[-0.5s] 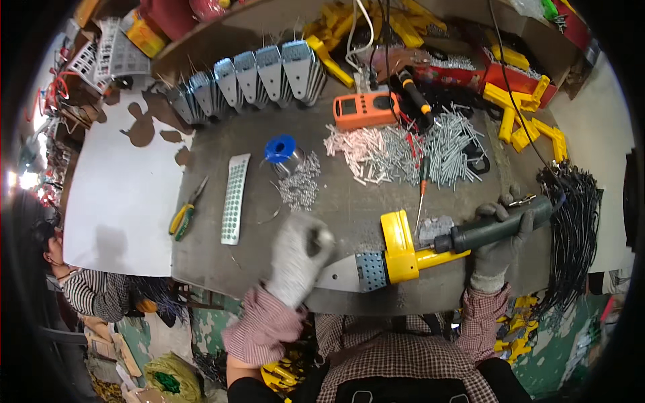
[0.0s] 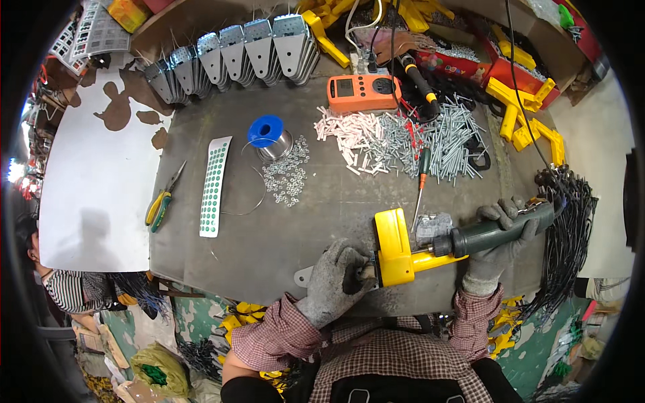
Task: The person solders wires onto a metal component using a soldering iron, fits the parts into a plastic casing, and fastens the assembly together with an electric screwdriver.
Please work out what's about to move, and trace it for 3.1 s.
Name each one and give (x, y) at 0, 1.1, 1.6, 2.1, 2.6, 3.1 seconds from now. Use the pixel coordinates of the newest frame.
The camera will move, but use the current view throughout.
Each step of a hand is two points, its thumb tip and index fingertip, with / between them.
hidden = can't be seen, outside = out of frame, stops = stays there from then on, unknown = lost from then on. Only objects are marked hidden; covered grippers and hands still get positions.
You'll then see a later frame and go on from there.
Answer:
dark green electric screwdriver: (496, 232) (497, 235) (497, 236) (505, 242) (499, 250) (497, 250)
left hand: (369, 270)/(360, 262) (370, 277)/(367, 265) (370, 283)/(374, 265) (319, 202)/(302, 166) (301, 184)/(301, 172) (305, 175)/(308, 168)
right hand: (536, 222)/(523, 204) (538, 224)/(526, 206) (539, 224)/(526, 207) (543, 240)/(535, 212) (537, 248)/(527, 223) (534, 247)/(525, 224)

